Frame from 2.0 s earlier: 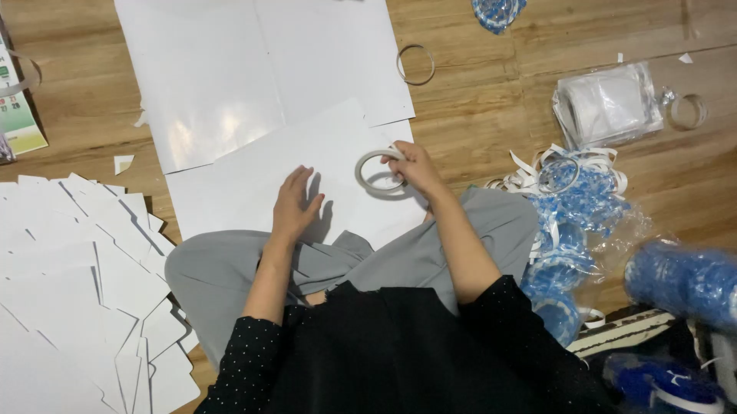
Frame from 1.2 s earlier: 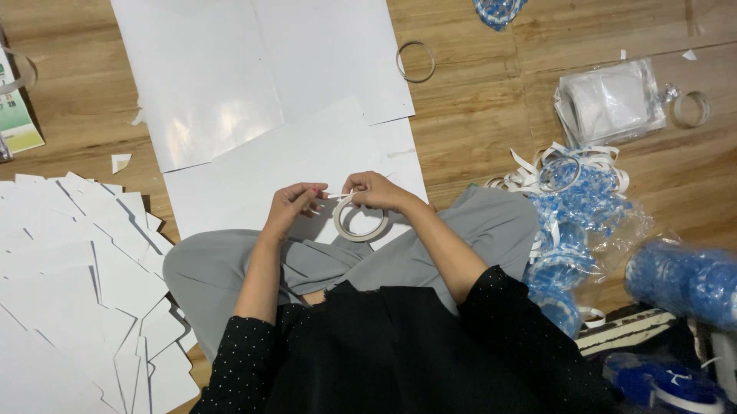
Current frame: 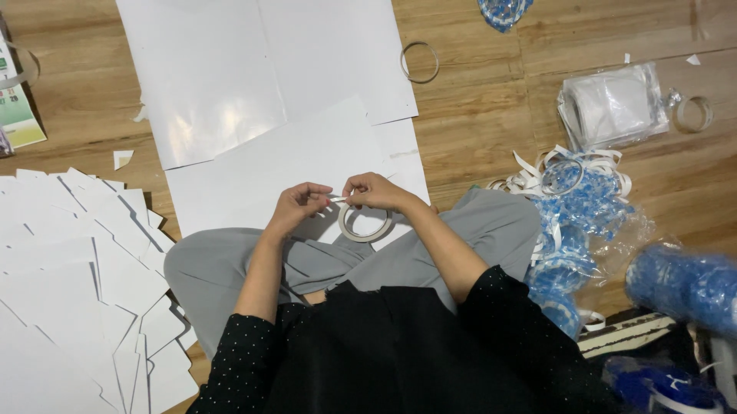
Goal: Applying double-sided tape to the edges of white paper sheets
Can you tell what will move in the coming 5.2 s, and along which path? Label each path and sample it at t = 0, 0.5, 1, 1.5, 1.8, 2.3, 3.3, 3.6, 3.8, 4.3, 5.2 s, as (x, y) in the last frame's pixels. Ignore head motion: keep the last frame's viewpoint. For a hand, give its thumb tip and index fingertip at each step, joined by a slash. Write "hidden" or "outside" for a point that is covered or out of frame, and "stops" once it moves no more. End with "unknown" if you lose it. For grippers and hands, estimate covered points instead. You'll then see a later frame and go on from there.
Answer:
left hand: (331, 204)/(330, 191) (331, 198)/(327, 193) (329, 201)/(327, 202) (331, 198)/(328, 200) (329, 199)/(326, 199) (331, 201)/(328, 201) stops

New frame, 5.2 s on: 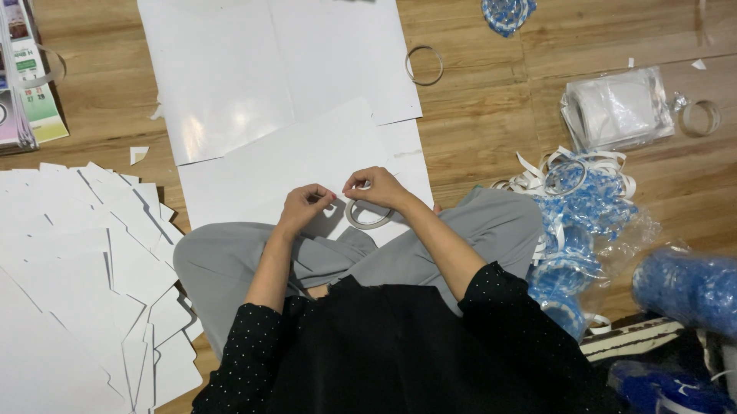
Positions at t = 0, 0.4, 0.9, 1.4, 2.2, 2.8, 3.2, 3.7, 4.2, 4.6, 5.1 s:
white double-sided tape roll: (370, 208) (371, 211) (363, 184) (344, 182) (347, 177) (407, 219) stops
left hand: (337, 197)/(336, 199) (330, 195)/(328, 192) (312, 164)/(310, 160) (312, 165)/(310, 163) (317, 162)/(311, 160) (330, 214)/(326, 213) (331, 214)/(328, 215) (330, 212)/(328, 214) (331, 215)/(329, 216) (332, 216)/(330, 216) (335, 210)/(331, 210)
right hand: (345, 197)/(345, 190) (347, 198)/(347, 192) (340, 165)/(344, 164) (328, 160)/(332, 160) (331, 146)/(337, 146) (377, 191)/(381, 179) (372, 200)/(383, 188) (374, 201)/(384, 191) (374, 203)/(387, 194) (371, 208)/(386, 197) (368, 204)/(387, 195)

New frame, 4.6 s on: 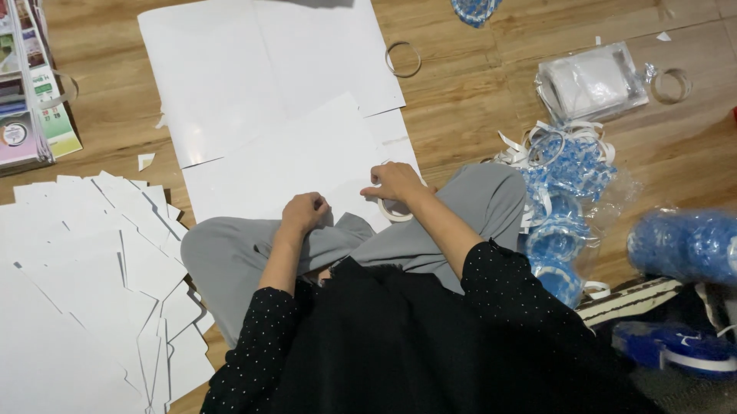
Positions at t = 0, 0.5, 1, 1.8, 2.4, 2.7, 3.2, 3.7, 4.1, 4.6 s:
white double-sided tape roll: (396, 201) (395, 200) (395, 190) (330, 162) (333, 159) (332, 158) (333, 157) (349, 158) (386, 137) (391, 146)
left hand: (326, 206)/(324, 208) (327, 199)/(325, 200) (317, 189)/(313, 181) (304, 160)/(302, 160) (302, 158)/(300, 157) (304, 156)/(299, 157) (306, 153)/(299, 156) stops
right hand: (360, 192)/(375, 183) (357, 189)/(376, 181) (374, 170)/(385, 169) (318, 149)/(322, 152) (322, 150)/(324, 152) (321, 150)/(324, 152) (320, 148)/(323, 151) (330, 154)/(339, 152) (369, 133)/(374, 131) (383, 141)/(384, 139)

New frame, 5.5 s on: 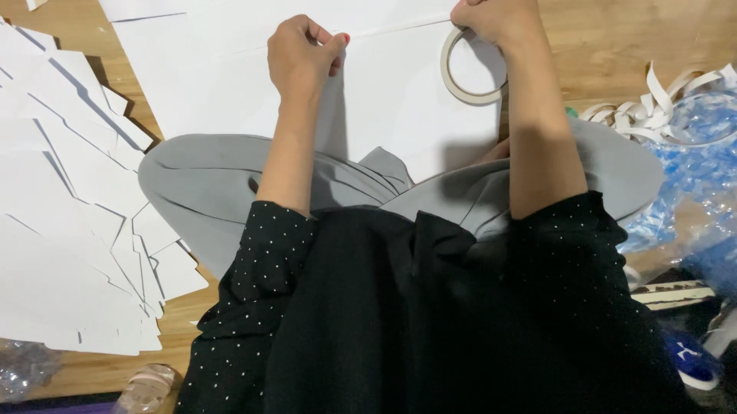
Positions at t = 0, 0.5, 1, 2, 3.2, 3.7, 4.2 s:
white double-sided tape roll: (477, 67) (477, 70) (475, 64) (522, 48) stops
left hand: (342, 38)/(325, 49) (339, 40)/(324, 48) (340, 36)/(323, 48) (453, 69)/(444, 5) (349, 115)/(338, 80) (356, 124)/(347, 90) (362, 131)/(349, 93)
right hand: (467, 18)/(481, 19) (467, 28)/(487, 24) (472, 16)/(494, 8) (448, 15)/(442, 15) outside (734, 78)/outside outside

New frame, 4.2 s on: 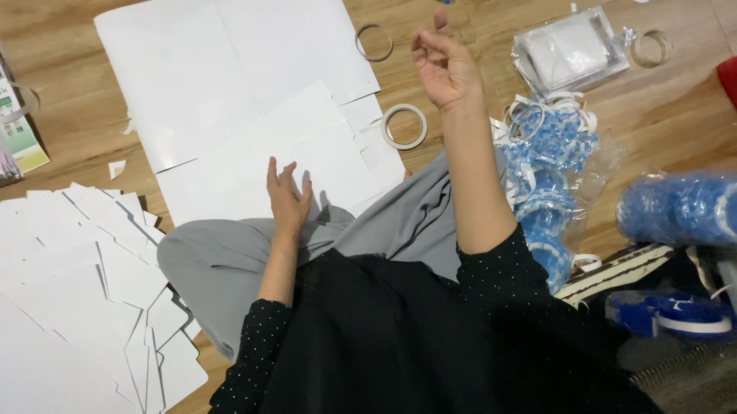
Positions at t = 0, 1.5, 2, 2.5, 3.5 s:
left hand: (307, 182)/(295, 163) (268, 162)/(274, 144) unknown

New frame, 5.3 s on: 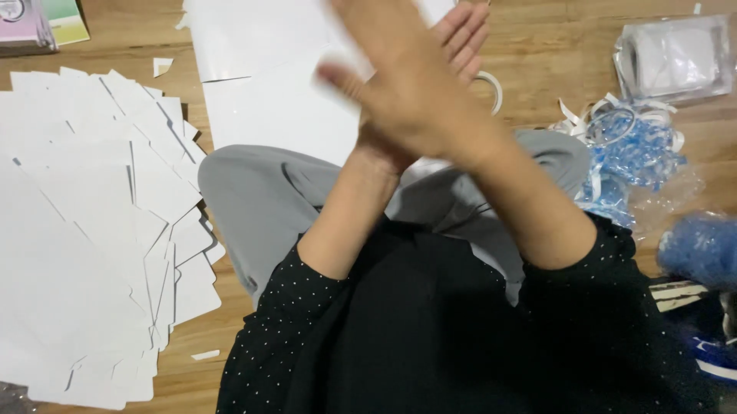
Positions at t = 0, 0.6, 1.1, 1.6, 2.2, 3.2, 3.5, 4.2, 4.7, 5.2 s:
white double-sided tape roll: (480, 93) (480, 93) (480, 93) (477, 96) (477, 95) (479, 94) (472, 100) (488, 106) (460, 59) (390, 105)
left hand: (395, 37)/(439, 18) (310, 33)/outside (402, 51)/(461, 37) (233, 106)/(245, 92) (250, 98)/(260, 87) (256, 98)/(267, 87) (260, 97)/(270, 86) (276, 94)/(287, 86) (308, 65)/(318, 72) (370, 107)/(371, 104)

